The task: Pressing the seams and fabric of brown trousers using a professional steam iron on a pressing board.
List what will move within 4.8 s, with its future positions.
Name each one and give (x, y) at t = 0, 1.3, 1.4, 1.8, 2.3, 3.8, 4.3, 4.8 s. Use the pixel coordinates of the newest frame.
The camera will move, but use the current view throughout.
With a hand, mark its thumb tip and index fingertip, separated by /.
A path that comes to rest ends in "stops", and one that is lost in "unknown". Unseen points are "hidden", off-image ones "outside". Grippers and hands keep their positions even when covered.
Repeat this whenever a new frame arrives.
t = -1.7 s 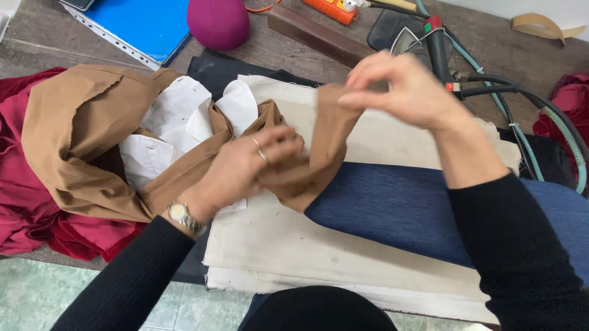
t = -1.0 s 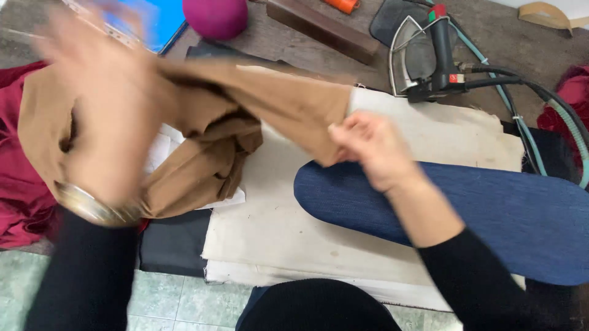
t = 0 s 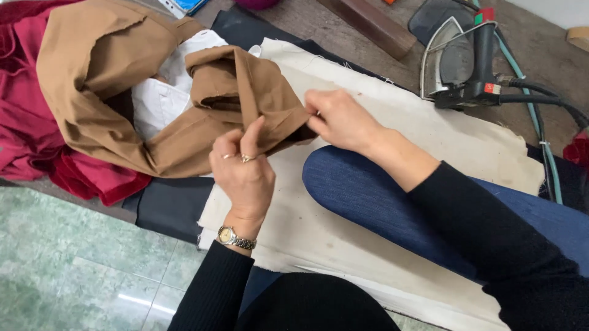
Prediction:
brown trousers: (198, 124) (226, 126) (231, 114) (233, 119) (244, 123) (246, 115) (256, 116) (248, 124)
left hand: (247, 151)/(258, 119) (322, 215)/(330, 202) (266, 164)/(264, 147) (228, 132)/(216, 87) (224, 138)/(233, 98) (277, 154)/(268, 152) (272, 142)/(270, 147) (324, 137)/(344, 131)
right hand: (312, 117)/(315, 118) (400, 152)/(401, 150) (405, 152)/(406, 149) (392, 193)/(392, 191) (380, 203)/(381, 206) (414, 157)/(416, 147) (393, 197)/(412, 170) (412, 197)/(431, 158)

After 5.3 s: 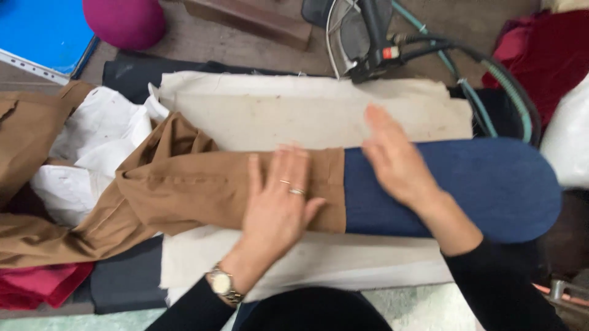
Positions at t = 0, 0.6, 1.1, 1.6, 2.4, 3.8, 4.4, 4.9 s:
brown trousers: (156, 179) (165, 170) (155, 184) (134, 201) (136, 198) (118, 180) (136, 184) (140, 196)
steam iron: (362, 39) (363, 34) (391, 48) (350, 229) (347, 223) (378, 44) (369, 63) (369, 63)
left hand: (326, 203)/(305, 153) (379, 209)/(357, 147) (336, 185)/(330, 155) (185, 190)/(179, 166) (175, 180)/(175, 166) (111, 193)/(101, 173) (186, 226)/(181, 199) (155, 204)/(169, 201)
right hand: (367, 143)/(369, 110) (354, 2)/(360, 21) outside/(396, 26) (347, 222)/(367, 212) (336, 193)/(371, 211) outside/(390, 21) (362, 181)/(347, 179) (359, 191)/(345, 189)

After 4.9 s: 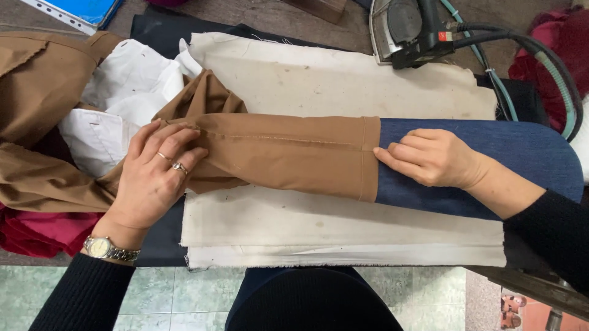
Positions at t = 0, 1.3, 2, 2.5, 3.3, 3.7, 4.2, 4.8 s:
brown trousers: (179, 138) (199, 127) (202, 133) (209, 131) (191, 124) (202, 117) (200, 113) (196, 138)
steam iron: (408, 29) (408, 29) (408, 29) (408, 29) (408, 29) (407, 15) (408, 19) (419, 40)
left hand: (190, 150)/(204, 149) (208, 133)/(200, 131) (231, 107)/(218, 100) (222, 83)/(214, 88) (342, 170)/(328, 115) (402, 178)/(393, 119) (270, 178)/(269, 144) (195, 123)/(186, 114)
right hand: (395, 154)/(379, 152) (382, 178)/(381, 176) (381, 162)/(378, 163) (384, 157)/(387, 164) (394, 123)/(401, 86) (425, 14)/(436, 3) outside outside/(456, 20)

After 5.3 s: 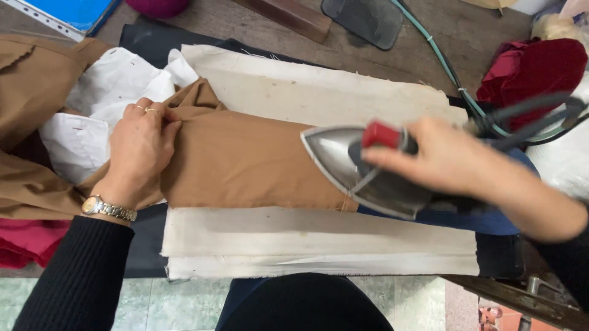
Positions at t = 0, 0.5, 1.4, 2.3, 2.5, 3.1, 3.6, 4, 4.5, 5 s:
brown trousers: (170, 147) (168, 151) (143, 143) (171, 124) (168, 127) (176, 137) (170, 139) (175, 137) (192, 129) (195, 125)
steam iron: (373, 170) (367, 138) (416, 71) (379, 52) stops
left hand: (174, 123)/(171, 121) (174, 124)/(173, 123) (139, 120)/(136, 116) (198, 113)/(197, 106) (226, 159)/(218, 142) (203, 194)/(207, 172) (188, 190)/(193, 176) (190, 185)/(192, 174) (191, 138)/(194, 136) (202, 162)/(191, 143)
right hand: (366, 155)/(398, 171) (350, 110)/(394, 129) (405, 17)/(434, 40) (403, 37)/(407, 39) (388, 132)/(390, 134) (362, 214)/(362, 209) (343, 211)/(346, 202) (346, 212)/(352, 208) (362, 192)/(362, 195) (358, 189)/(357, 193)

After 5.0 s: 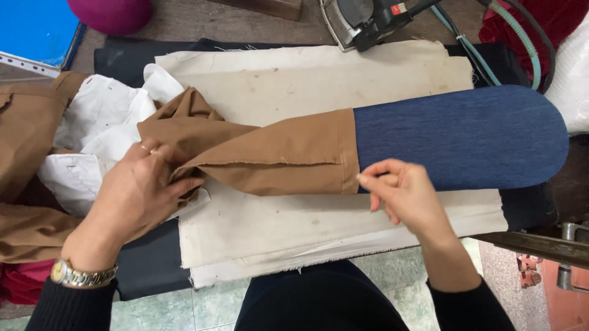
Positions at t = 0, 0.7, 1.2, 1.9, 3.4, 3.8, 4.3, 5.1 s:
brown trousers: (179, 147) (187, 139) (184, 138) (178, 141) (178, 149) (183, 143) (184, 148) (168, 154)
steam iron: (362, 20) (362, 20) (362, 20) (362, 20) (362, 20) (360, 3) (362, 2) (371, 154)
left hand: (196, 180)/(182, 164) (189, 132)/(175, 128) (186, 170)/(180, 146) (215, 150)/(226, 123) (324, 165)/(307, 123) (351, 149)/(336, 111) (354, 161)/(331, 110) (227, 163)/(224, 135)
right hand: (360, 176)/(360, 180) (360, 149)/(361, 162) (364, 167)/(366, 170) (384, 124)/(378, 114) (358, 40)/(341, 22) outside outside (356, 127)/(412, 141)

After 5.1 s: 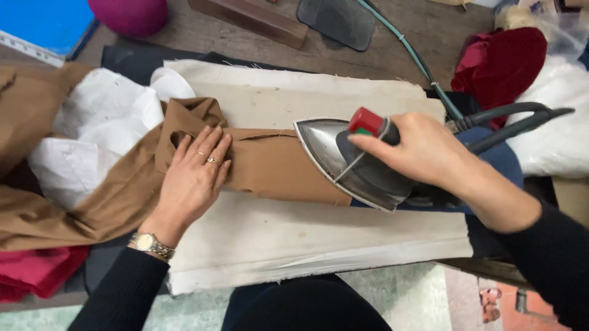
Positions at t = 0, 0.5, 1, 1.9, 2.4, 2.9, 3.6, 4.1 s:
brown trousers: (170, 147) (168, 146) (169, 147) (177, 145) (187, 154) (172, 156) (172, 148) (176, 153)
steam iron: (364, 161) (351, 173) (367, 121) (357, 43) (370, 57) stops
left hand: (228, 162)/(228, 135) (220, 158)/(222, 132) (235, 154)/(232, 128) (200, 196)/(194, 173) (194, 184)/(172, 161) (174, 174)/(163, 132) (116, 162)/(117, 148) (167, 169)/(156, 154)
right hand: (353, 136)/(398, 153) (353, 150)/(392, 178) (364, 81)/(398, 110) (349, 8)/(365, 26) (375, 115)/(373, 117) (364, 208)/(359, 205) (357, 193)/(355, 191) (335, 213)/(332, 208)

